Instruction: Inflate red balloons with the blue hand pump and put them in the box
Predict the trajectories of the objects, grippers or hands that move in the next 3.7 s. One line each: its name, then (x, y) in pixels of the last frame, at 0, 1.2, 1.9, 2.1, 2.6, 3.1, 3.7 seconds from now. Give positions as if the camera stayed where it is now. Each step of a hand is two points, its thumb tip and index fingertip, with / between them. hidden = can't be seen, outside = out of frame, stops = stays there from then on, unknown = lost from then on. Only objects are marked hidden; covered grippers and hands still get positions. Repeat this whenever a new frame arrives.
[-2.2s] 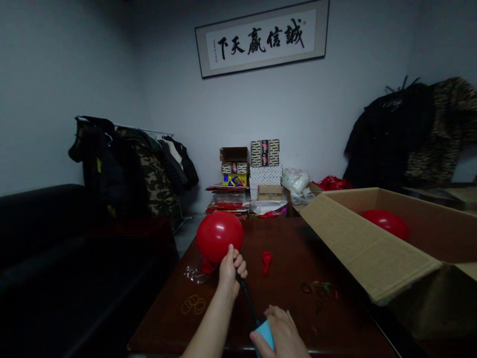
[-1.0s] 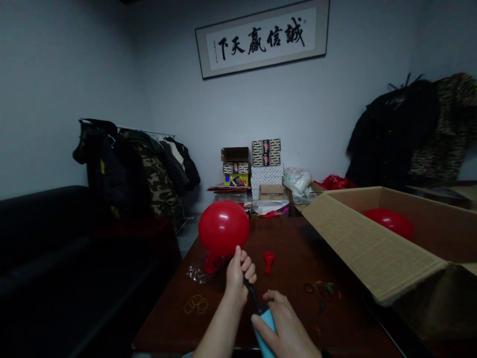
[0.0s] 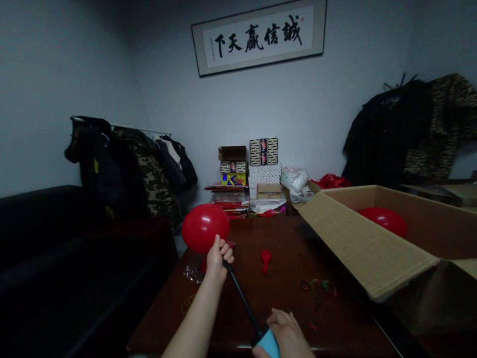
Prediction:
inflated red balloon: (205, 229) (233, 235) (203, 229) (195, 235) (220, 229) (232, 236) (200, 229)
blue hand pump: (262, 337) (258, 308) (261, 336) (261, 335) (262, 320) (258, 315) (255, 335)
left hand: (220, 233)/(221, 247) (238, 245)/(243, 262) (217, 234)/(219, 248) (217, 233)/(219, 247) (233, 241)/(237, 257) (240, 252)/(245, 268) (216, 235)/(218, 248)
right hand: (259, 352)/(262, 330) (255, 315)/(260, 298) (259, 355)/(264, 334) (259, 354)/(265, 336) (259, 330)/(263, 314) (254, 324)/(260, 305) (256, 357)/(263, 329)

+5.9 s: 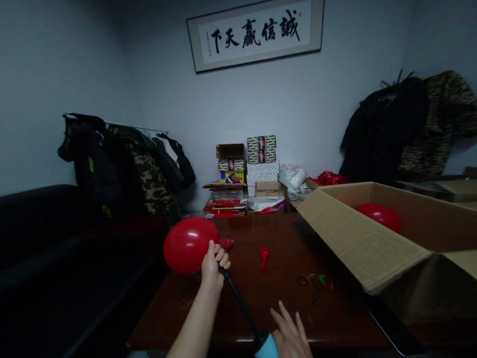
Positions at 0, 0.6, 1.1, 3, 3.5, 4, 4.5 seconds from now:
inflated red balloon: (190, 245) (221, 239) (231, 248) (233, 252) stops
blue hand pump: (261, 340) (255, 313) (259, 315) (258, 328) (254, 317) (265, 347) (263, 338)
left hand: (213, 238)/(216, 253) (235, 255)/(240, 271) (243, 256)/(247, 271) (240, 272)/(244, 286) stops
right hand: (274, 337)/(271, 346) (251, 318)/(257, 308) (255, 322)/(263, 311) (259, 329)/(265, 326) (251, 321)/(260, 313) unknown

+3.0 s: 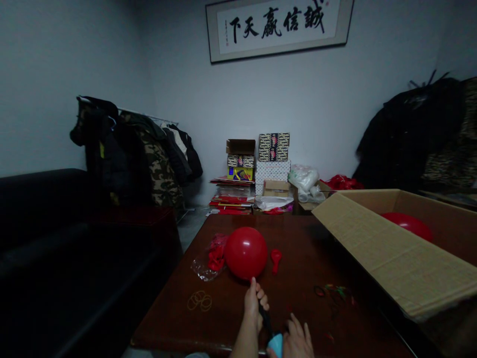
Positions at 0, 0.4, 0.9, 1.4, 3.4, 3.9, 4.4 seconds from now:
blue hand pump: (274, 339) (269, 327) outside (280, 352) (268, 325) outside (279, 349)
right hand: (275, 341)/(281, 337) (267, 331)/(275, 323) unknown

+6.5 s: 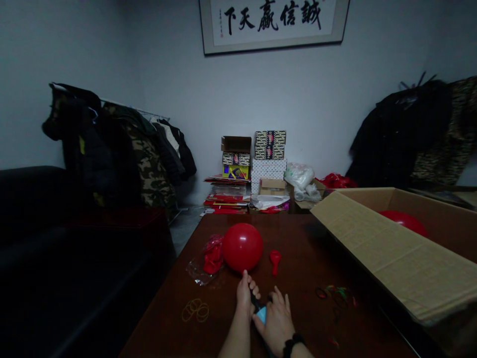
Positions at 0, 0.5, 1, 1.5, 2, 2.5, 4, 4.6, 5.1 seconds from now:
blue hand pump: (261, 313) (272, 342) (273, 340) (263, 317) (272, 343) (272, 344) outside (264, 316) (278, 351)
right hand: (259, 312)/(265, 307) (277, 340)/(277, 335) (270, 337)/(275, 332) (260, 316)/(267, 312) (271, 341)/(278, 338) (273, 343)/(277, 339) outside/(287, 352) (261, 315)/(268, 308) (285, 346)/(283, 345)

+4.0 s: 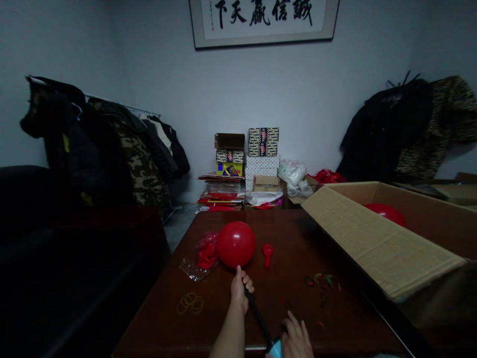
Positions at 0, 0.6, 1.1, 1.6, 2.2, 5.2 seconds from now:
blue hand pump: (273, 346) (256, 305) (269, 336) (277, 338) (255, 307) (262, 328)
right hand: (275, 344)/(277, 337) (253, 304)/(260, 298) (275, 331)/(274, 331) (276, 334)/(278, 329) (253, 307)/(260, 300) (264, 324)/(266, 320)

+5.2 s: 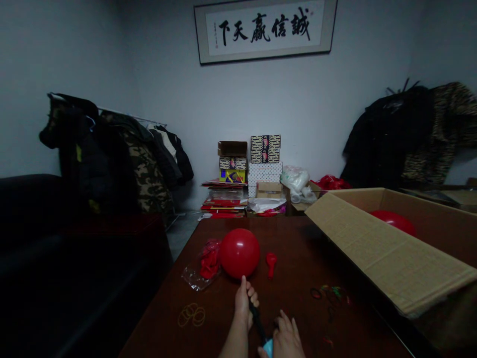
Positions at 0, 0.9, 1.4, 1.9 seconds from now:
right hand: (268, 340)/(271, 336) (284, 344)/(277, 339) unknown

